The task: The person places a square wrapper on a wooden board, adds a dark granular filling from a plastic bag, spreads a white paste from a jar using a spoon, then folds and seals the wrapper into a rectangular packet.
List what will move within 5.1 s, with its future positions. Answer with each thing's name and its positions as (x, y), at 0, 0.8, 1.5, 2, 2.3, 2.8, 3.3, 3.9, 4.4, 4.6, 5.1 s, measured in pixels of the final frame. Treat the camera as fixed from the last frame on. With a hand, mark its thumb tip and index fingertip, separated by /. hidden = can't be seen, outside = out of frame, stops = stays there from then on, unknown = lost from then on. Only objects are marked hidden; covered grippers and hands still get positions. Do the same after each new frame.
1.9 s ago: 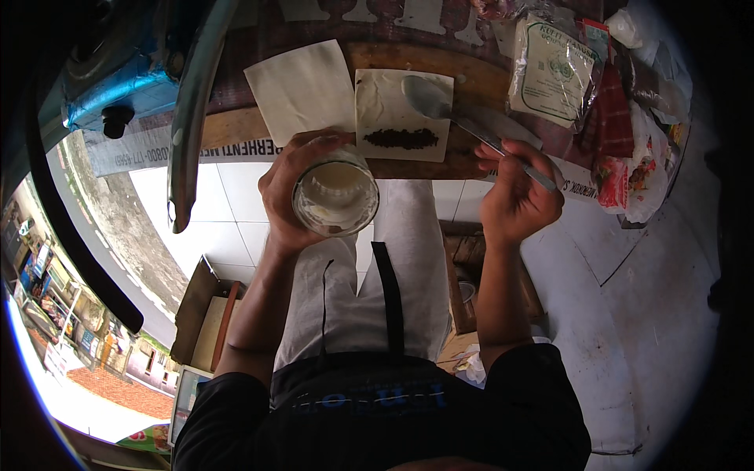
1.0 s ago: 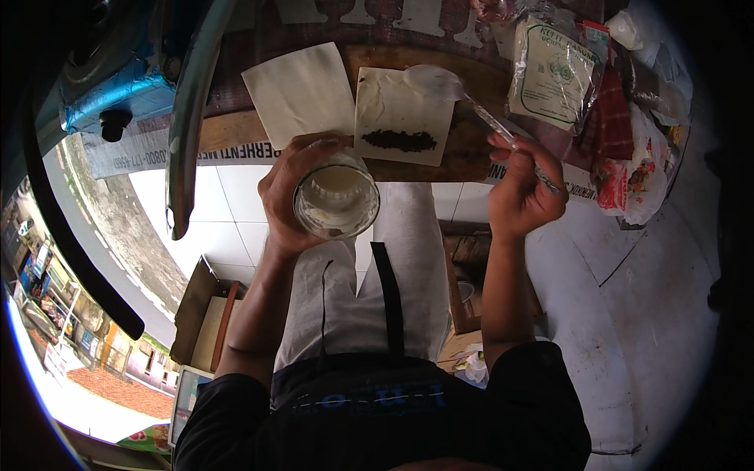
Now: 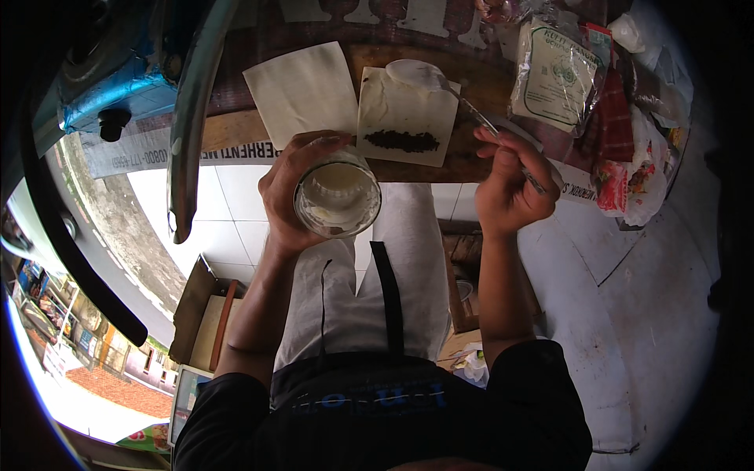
glass jar of white paste: (337, 194) (336, 194) (336, 193) (335, 192) (336, 193) (337, 192) (338, 191) (336, 192) (336, 191) (336, 190) (356, 195)
metal spoon: (470, 110) (494, 122) (499, 120) (505, 130) (502, 129) (506, 130) (494, 127) (501, 128) (503, 132) (519, 138) (507, 143)
right hand: (503, 144)/(500, 127) (522, 152)/(518, 141) (527, 158)/(526, 142) (527, 167)/(529, 156) (516, 166)/(521, 156) (521, 165)/(525, 156) (514, 160)/(516, 149) (524, 157)/(522, 146) (527, 164)/(526, 152) (542, 177)/(541, 163) (525, 174)/(524, 164)

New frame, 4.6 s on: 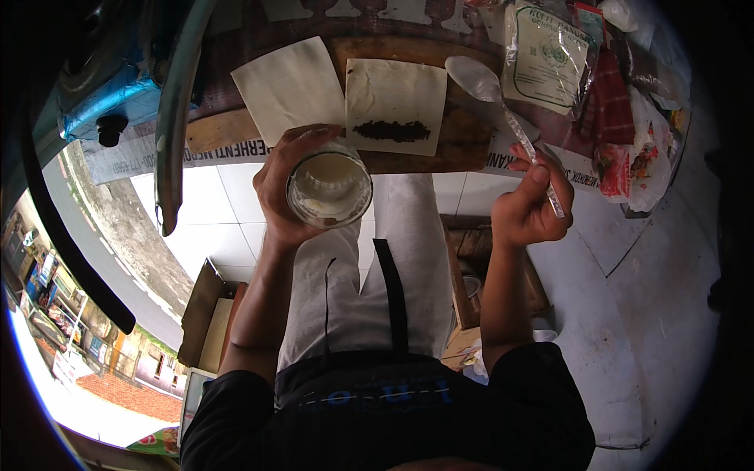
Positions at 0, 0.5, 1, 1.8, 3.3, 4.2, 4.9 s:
glass jar of white paste: (329, 184) (347, 187) (357, 171) (393, 164) (330, 167) (384, 143) (348, 136)
metal spoon: (512, 122) (500, 128) (519, 138) (452, 212) (502, 114) (432, 194) (536, 144)
left hand: (361, 196)/(326, 131) (372, 191)/(344, 132) (378, 174)/(351, 112) (406, 156)/(391, 94) (358, 167)/(321, 115) (409, 150)/(370, 78) (374, 142)/(333, 82)
right hand: (538, 161)/(537, 147) (520, 159)/(519, 148) (558, 193)/(557, 173) (448, 257)/(469, 241) (551, 135)/(541, 124) (415, 253)/(448, 222) (623, 197)/(603, 176)

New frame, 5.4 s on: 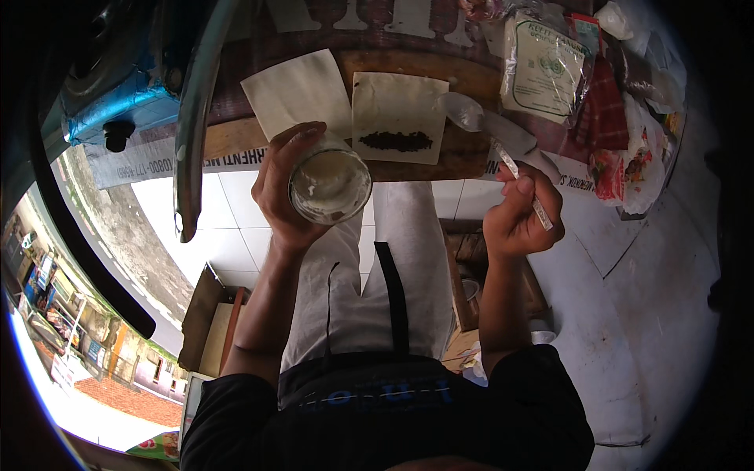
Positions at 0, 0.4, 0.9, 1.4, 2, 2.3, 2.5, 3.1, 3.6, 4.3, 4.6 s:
glass jar of white paste: (329, 181) (328, 180) (357, 221) (377, 217) stops
metal spoon: (501, 151) (500, 154) (495, 140) (502, 124) (506, 151) (504, 132) (510, 125) (502, 136) (499, 151) (507, 153) (494, 148)
left hand: (358, 178)/(316, 130) (357, 177)/(316, 128) (381, 221)/(349, 175) (397, 216)/(369, 176) (405, 211)/(374, 171) stops
right hand: (521, 172)/(521, 168) (510, 180)/(514, 169) (519, 164)/(518, 152) (526, 149)/(524, 133) (536, 167)/(530, 159) (533, 151)/(529, 140) (539, 146)/(537, 133) (532, 153)/(525, 143) (525, 173)/(526, 163) (528, 175)/(524, 165) (517, 168)/(513, 158)

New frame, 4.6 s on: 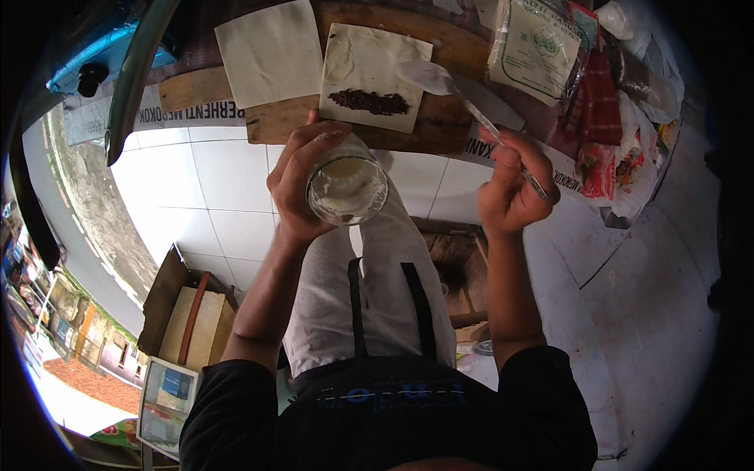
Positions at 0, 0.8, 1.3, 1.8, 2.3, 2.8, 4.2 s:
glass jar of white paste: (346, 184) (352, 184) (351, 184) (348, 183) (405, 103) (614, 48) hidden
metal spoon: (478, 117) (445, 86) (454, 74) (467, 83) (571, 185) (658, 98) hidden
left hand: (371, 180)/(339, 131) (378, 183)/(345, 132) (375, 181)/(344, 132) (374, 183)/(341, 129) (425, 120)/(397, 42) (592, 62)/outside (323, 125)/(332, 106)
right hand: (502, 141)/(499, 130) (476, 100)/(473, 91) (476, 105)/(475, 93) (497, 108)/(493, 97) (596, 217)/(618, 192) (576, 58)/(605, 20) (410, 144)/(415, 127)

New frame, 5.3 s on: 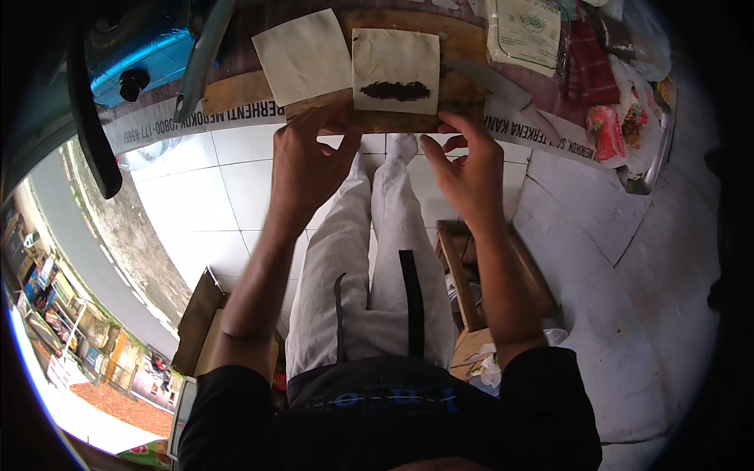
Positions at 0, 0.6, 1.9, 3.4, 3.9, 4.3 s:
left hand: (354, 129)/(348, 100) (367, 133)/(355, 103) (352, 104)/(353, 96) (358, 84)/(351, 81) (352, 85)/(340, 86) (347, 87)/(332, 79)
right hand: (426, 139)/(439, 115) (422, 128)/(433, 114) (433, 111)/(441, 107) (431, 91)/(444, 95) (433, 89)/(447, 92) (435, 88)/(451, 91)

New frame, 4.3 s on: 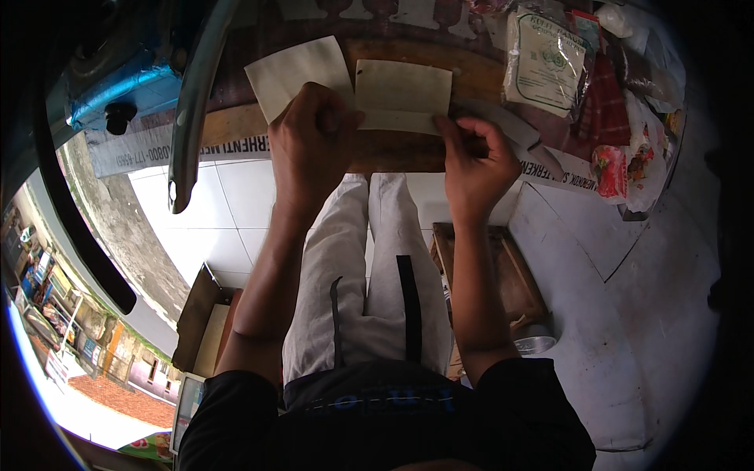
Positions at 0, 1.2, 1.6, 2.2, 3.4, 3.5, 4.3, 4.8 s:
left hand: (349, 116)/(334, 111) (421, 184)/(436, 155) (412, 166)/(424, 130) (402, 152)/(419, 126) (383, 143)/(401, 120) (383, 142)/(402, 120) (387, 129)/(403, 101) (386, 120)/(391, 83)
right hand: (442, 119)/(459, 123) (439, 116)/(455, 121) (440, 118)/(453, 125) (437, 147)/(435, 121) (415, 134)/(418, 125) (415, 134)/(418, 125) (414, 126)/(418, 113) (417, 121)/(426, 107)

